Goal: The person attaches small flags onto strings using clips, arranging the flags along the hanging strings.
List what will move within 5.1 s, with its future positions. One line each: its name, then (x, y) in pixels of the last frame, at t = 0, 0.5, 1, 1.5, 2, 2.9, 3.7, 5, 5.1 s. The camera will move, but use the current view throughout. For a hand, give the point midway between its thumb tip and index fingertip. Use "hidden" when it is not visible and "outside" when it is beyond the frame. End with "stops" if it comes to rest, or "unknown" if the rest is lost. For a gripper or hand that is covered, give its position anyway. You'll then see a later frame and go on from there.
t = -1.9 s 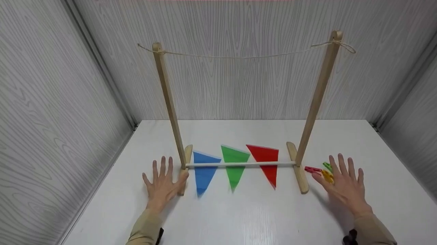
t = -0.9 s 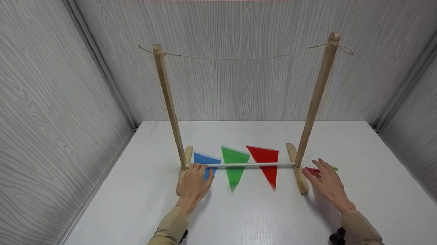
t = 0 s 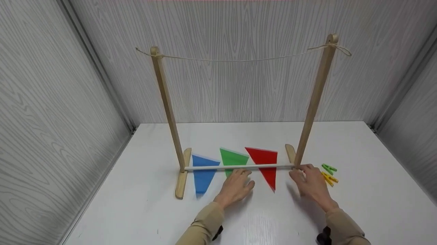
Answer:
red triangular flag: (266, 163) (266, 163) (265, 162) (266, 163) (267, 164) (269, 177) (269, 186) (277, 191) (277, 190)
left hand: (249, 173) (259, 177) (265, 182) (266, 186) (267, 190) (263, 191) (259, 184) (257, 177) (256, 175)
right hand: (289, 166) (282, 169) (278, 173) (279, 174) (278, 174) (276, 172) (275, 173) (276, 170) (276, 169)

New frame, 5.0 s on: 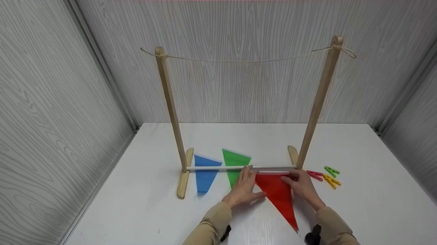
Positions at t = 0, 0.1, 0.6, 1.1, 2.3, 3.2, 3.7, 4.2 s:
left hand: (259, 178) (258, 176) (251, 165) (253, 169) stops
right hand: (278, 172) (278, 170) (278, 170) (277, 171) (327, 163) (332, 170) (331, 170) (330, 162)

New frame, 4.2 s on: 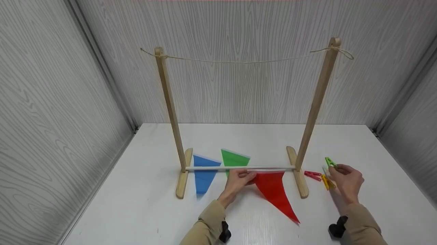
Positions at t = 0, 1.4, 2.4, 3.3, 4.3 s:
green clothespin: (331, 163) (288, 191) (288, 191) (284, 185) (283, 180)
right hand: (329, 162) (301, 171) (283, 191) (281, 186) (280, 178)

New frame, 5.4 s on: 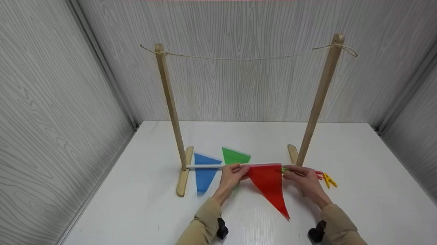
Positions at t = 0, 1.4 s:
red triangular flag: (270, 183) (269, 141)
green clothespin: (287, 170) (317, 119)
left hand: (246, 163) (256, 124)
right hand: (281, 166) (320, 114)

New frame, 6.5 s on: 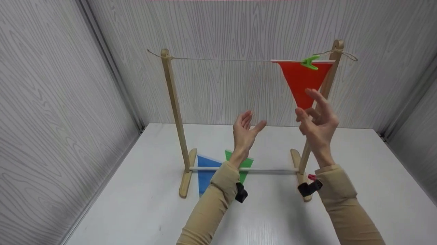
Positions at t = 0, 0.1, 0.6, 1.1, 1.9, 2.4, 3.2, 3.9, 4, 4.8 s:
green triangular flag: (242, 167) (242, 167) (242, 167) (242, 167) (239, 168) (240, 170) (243, 179) (248, 184) stops
left hand: (254, 113) (250, 121) (234, 154) (234, 163) (240, 176) (237, 177) (239, 179) stops
right hand: (301, 97) (295, 107) (263, 153) (253, 166) (253, 170) (254, 171) (254, 173) (254, 173) (254, 174) (256, 178)

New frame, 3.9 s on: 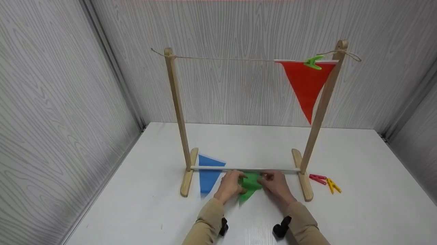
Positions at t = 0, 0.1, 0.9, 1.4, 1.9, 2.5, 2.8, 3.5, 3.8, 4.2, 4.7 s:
green triangular flag: (249, 184) (250, 184) (250, 187) (258, 189) (257, 182) stops
left hand: (243, 181) (244, 181) (243, 180) (243, 169) (234, 163) stops
right hand: (255, 173) (255, 174) (257, 178) (259, 170) (262, 166) (262, 165) (264, 162) (285, 160) (297, 162) (317, 168) (318, 174)

